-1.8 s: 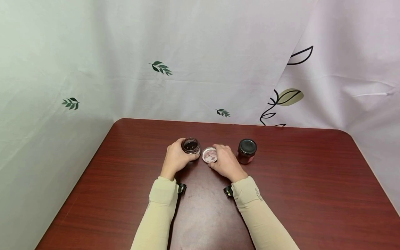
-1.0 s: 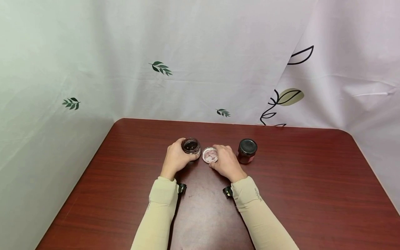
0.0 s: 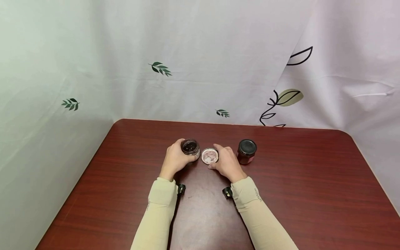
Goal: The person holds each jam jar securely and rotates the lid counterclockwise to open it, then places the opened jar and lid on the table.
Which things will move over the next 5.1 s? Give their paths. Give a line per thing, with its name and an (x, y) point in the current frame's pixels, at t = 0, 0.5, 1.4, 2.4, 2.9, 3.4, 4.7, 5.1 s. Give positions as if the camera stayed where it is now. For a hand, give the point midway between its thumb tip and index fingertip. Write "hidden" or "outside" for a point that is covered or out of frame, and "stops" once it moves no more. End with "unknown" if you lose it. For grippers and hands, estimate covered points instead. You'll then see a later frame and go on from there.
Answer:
right hand: (208, 156) (207, 156) (206, 153) (208, 150) (210, 149) (214, 148) (228, 145) (231, 146)

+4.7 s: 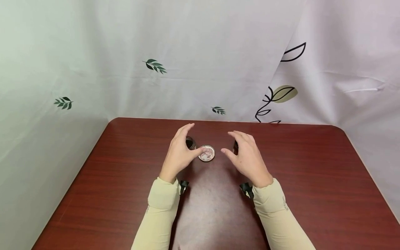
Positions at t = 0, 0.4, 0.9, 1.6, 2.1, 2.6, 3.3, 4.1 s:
left hand: (196, 136) (202, 137) (211, 140) (220, 144) (225, 146) (230, 148) (234, 151) (238, 150)
right hand: (223, 142) (227, 143) (232, 142) (236, 142) (236, 142) stops

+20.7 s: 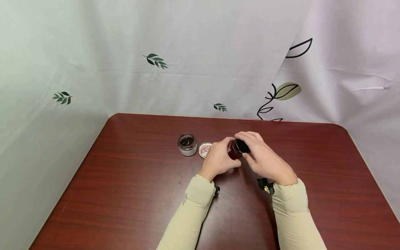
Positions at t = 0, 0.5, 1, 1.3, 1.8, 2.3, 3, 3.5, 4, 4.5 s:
black jar lid: (243, 146) (243, 146) (244, 145) (244, 144) (246, 143) (246, 142) (250, 141) (251, 140) (254, 141) (254, 143)
right hand: (239, 145) (239, 144) (240, 144) (240, 144) (241, 144) (242, 143) (245, 142) (246, 140) (251, 141) (251, 143)

